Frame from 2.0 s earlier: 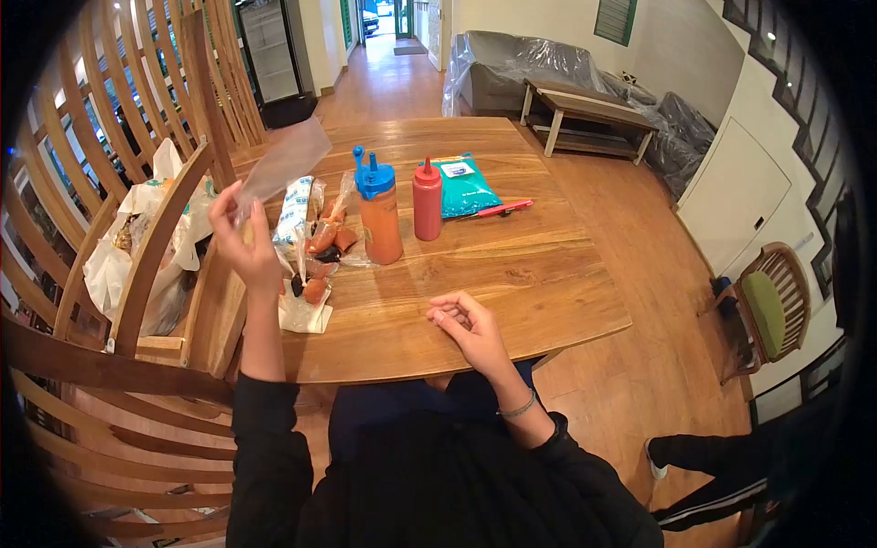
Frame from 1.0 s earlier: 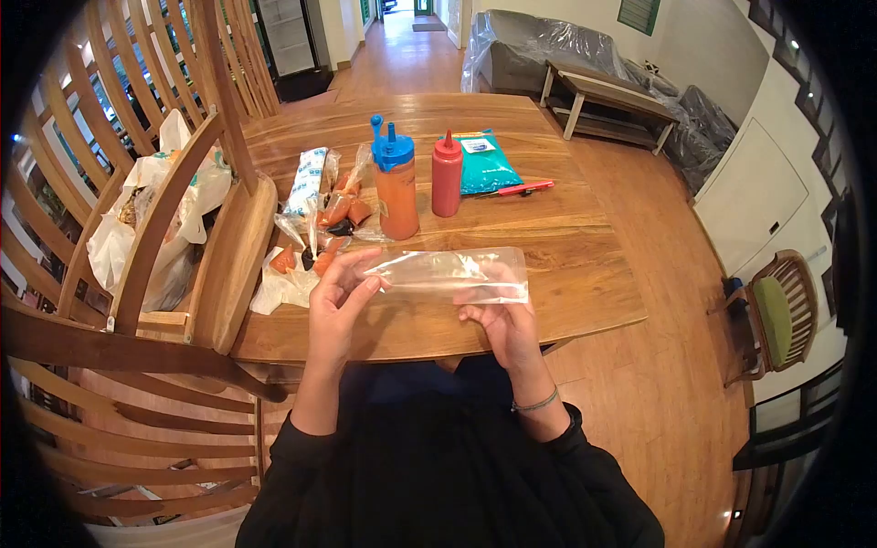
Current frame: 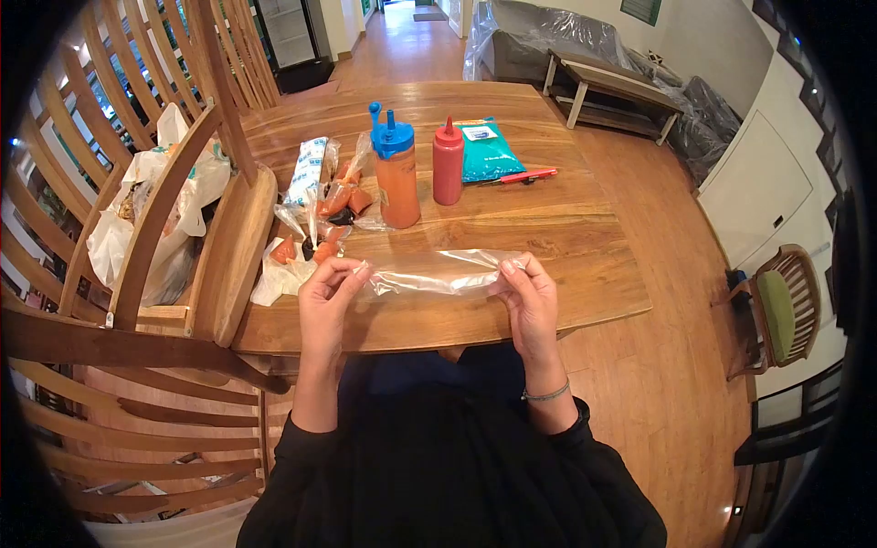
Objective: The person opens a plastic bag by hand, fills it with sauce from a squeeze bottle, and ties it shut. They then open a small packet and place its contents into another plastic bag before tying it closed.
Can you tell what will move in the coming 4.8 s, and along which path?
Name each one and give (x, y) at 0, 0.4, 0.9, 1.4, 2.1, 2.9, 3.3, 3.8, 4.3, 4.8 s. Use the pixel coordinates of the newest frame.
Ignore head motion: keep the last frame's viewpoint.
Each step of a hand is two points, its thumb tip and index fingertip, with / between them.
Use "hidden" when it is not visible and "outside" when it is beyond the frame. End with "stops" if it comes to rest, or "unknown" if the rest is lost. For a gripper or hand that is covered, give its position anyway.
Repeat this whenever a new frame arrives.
clear narrow plastic bag: (438, 273) (429, 268) (415, 257) (438, 263) (435, 249) (411, 257) (435, 268) (451, 265) (437, 251) (444, 275)
left hand: (364, 269)/(364, 265) (403, 285)/(388, 285) (441, 318)/(442, 314) (433, 299)/(418, 300) (422, 291)/(406, 276) (421, 288)/(407, 278) (414, 273)/(405, 262) (455, 297)/(439, 279) (420, 260)/(405, 252) (448, 279)/(433, 289)
right hand: (507, 266)/(504, 269) (441, 307)/(456, 287) (457, 290)/(454, 288) (452, 295)/(451, 297) (439, 297)/(460, 290) (442, 285)/(438, 276) (423, 291)/(429, 286) (463, 273)/(477, 268) (435, 290)/(443, 285) (457, 269)/(471, 264)

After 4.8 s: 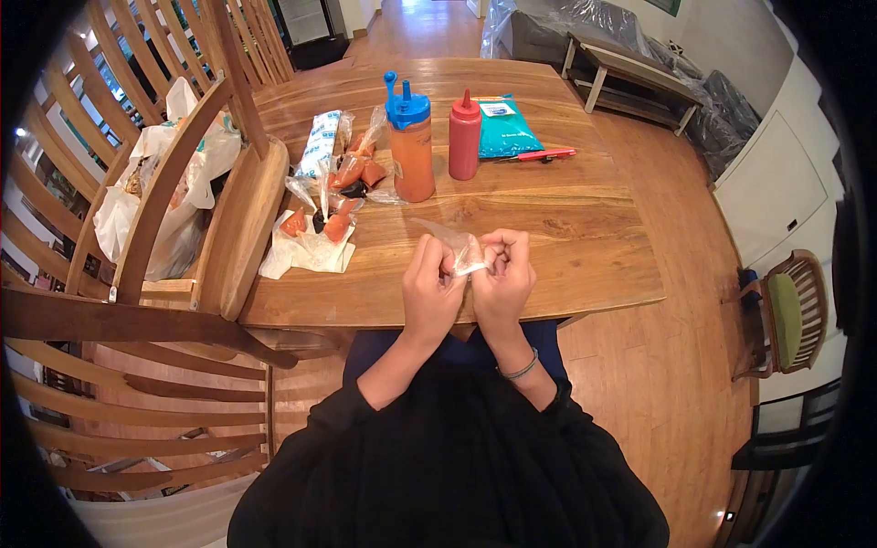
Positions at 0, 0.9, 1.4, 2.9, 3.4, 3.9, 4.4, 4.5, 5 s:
clear narrow plastic bag: (458, 251) (466, 273) (424, 266) (457, 267) (460, 254) (434, 249) (445, 273) (446, 273) (444, 265)
red squeeze bottle: (465, 138) (465, 138) (465, 138) (465, 138) (465, 138) (465, 138) (455, 137) (456, 142) (477, 151)
left hand: (462, 255)/(446, 264) (454, 302)/(438, 267) (419, 255)/(405, 256) (448, 276)/(438, 247) (431, 272)/(420, 262) (404, 264)/(406, 252) (417, 267)/(426, 269) stops
right hand: (472, 244)/(486, 240) (468, 255)/(480, 242) (433, 284)/(441, 279) (484, 246)/(481, 239) (488, 227)/(486, 221) (490, 152)/(507, 115) (480, 140)/(465, 137) (485, 136)/(467, 137) (497, 132)/(499, 119)

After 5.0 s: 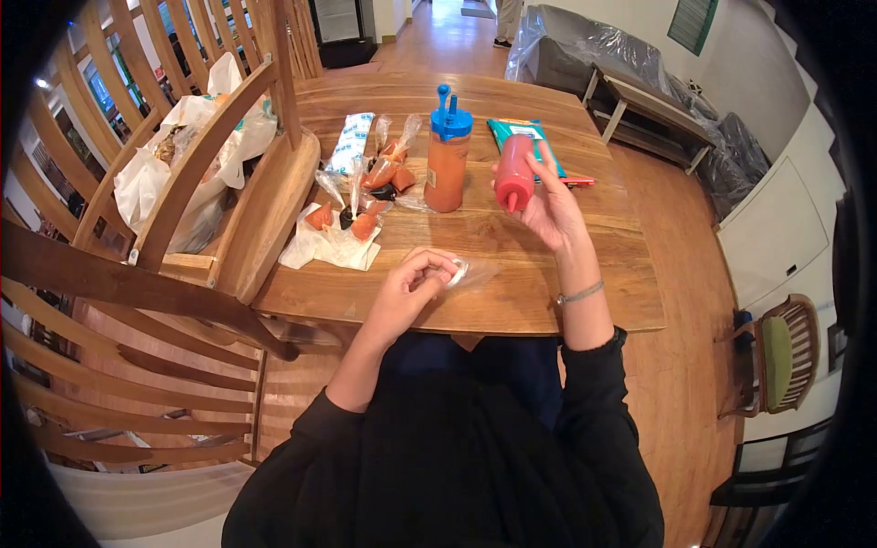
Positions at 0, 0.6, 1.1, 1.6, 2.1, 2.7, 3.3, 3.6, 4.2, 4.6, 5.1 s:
clear narrow plastic bag: (471, 274) (463, 268) (462, 279) (468, 284) (469, 286) (467, 286) (463, 281) (460, 281) (463, 287) (467, 292) (471, 295)
red squeeze bottle: (515, 171) (537, 187) (504, 199) (495, 198) (497, 199) (498, 200) (496, 191) (493, 193) (501, 198) (504, 203) (512, 210)
left hand: (447, 277)/(453, 274) (467, 290)/(453, 247) (461, 284)/(442, 225) (455, 272)/(449, 226) (457, 274)/(449, 225) (457, 276)/(445, 226) (460, 280)/(441, 217) (457, 270)/(441, 220) (458, 271)/(447, 226) (461, 273)/(451, 226) (463, 277)/(455, 231)
right hand: (534, 156)/(534, 143) (524, 212)/(548, 140) (493, 230)/(491, 171) (484, 216)/(483, 173) (482, 216)/(487, 169) (477, 218)/(490, 166) (479, 201)/(487, 156) (486, 199)/(478, 160) (482, 184)/(482, 161) (480, 189)/(487, 169) (483, 195)/(496, 172)

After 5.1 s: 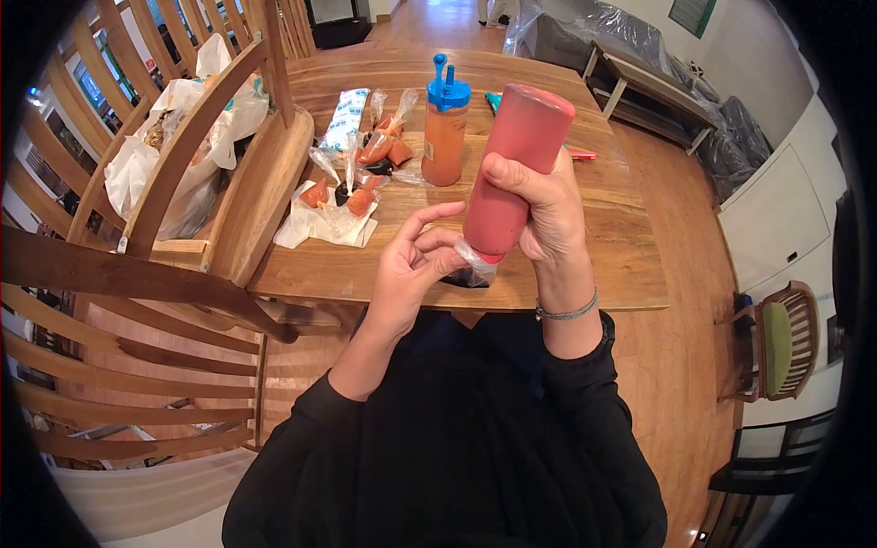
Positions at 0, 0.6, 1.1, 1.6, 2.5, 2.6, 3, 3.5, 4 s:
clear narrow plastic bag: (473, 270) (473, 271) (473, 270) (479, 271) (445, 247) (447, 248) (476, 274) (442, 245) (444, 231)
red squeeze bottle: (518, 171) (519, 170) (519, 171) (549, 172) (522, 201) (532, 222) (553, 285) (548, 288) (506, 143)
left hand: (464, 251)/(454, 203) (464, 251)/(456, 206) (467, 252)/(457, 207) (475, 254)/(466, 210) (438, 232)/(428, 208) (441, 233)/(433, 210) (471, 263)/(471, 226) (432, 232)/(422, 186) (434, 220)/(425, 182)
right hand: (484, 161)/(498, 139) (489, 157)/(496, 139) (491, 158)/(496, 136) (500, 150)/(516, 140) (560, 185)/(564, 154) (566, 211)/(563, 180) (576, 304)/(552, 257) (549, 326)/(528, 277) (493, 170)/(509, 134)

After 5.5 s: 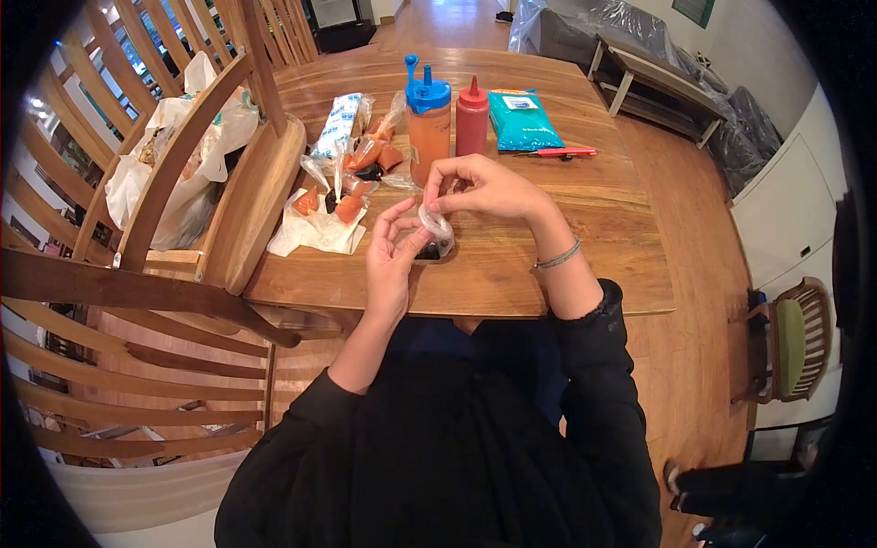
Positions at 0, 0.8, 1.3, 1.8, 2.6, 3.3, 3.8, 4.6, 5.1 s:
clear narrow plastic bag: (434, 234) (439, 208) (447, 197) (438, 212) (420, 217) (429, 205) (423, 208) (416, 210) (428, 200)
left hand: (425, 229)/(412, 201) (419, 226)/(414, 208) (417, 225)/(413, 209) (452, 240)/(448, 220) (428, 230)/(436, 229) stops
right hand: (433, 210)/(433, 205) (451, 141)/(462, 112) (473, 113)/(493, 91) (439, 152)/(442, 127) (441, 175)/(446, 166) (448, 154)/(448, 149) (445, 171)/(443, 150) (424, 187)/(429, 172) (448, 154)/(448, 157)

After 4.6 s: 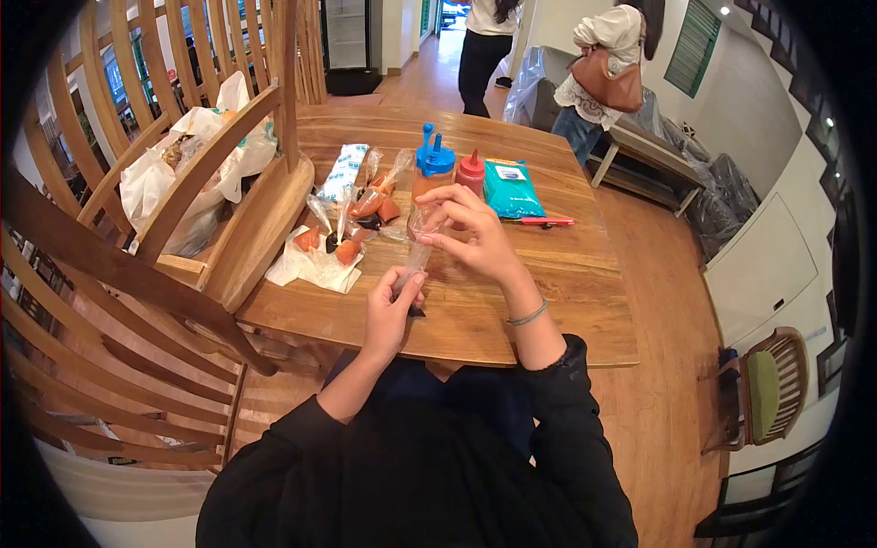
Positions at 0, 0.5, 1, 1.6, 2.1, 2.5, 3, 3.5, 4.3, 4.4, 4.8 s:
clear narrow plastic bag: (415, 260) (427, 253) (428, 253) (432, 256) (431, 268) (435, 256) (469, 253) (337, 197) (341, 203) (349, 207) (322, 211)
left hand: (420, 275)/(424, 277) (424, 278)/(425, 282) (425, 279)/(427, 282) (429, 282)/(430, 283) (445, 260)/(451, 253) (433, 260)/(442, 276) (457, 273)/(457, 297) (340, 215)/(358, 234) (347, 222)/(368, 238) (354, 223)/(374, 240) (332, 231)/(356, 240)
right hand: (426, 241)/(431, 229) (451, 215)/(450, 218) (456, 202)/(449, 205) (451, 207)/(448, 204) (430, 231)/(427, 230) (444, 211)/(442, 209) (500, 186)/(500, 183) (417, 246)/(426, 226) (397, 240)/(395, 231) (401, 235)/(393, 234) (379, 271)/(382, 240)

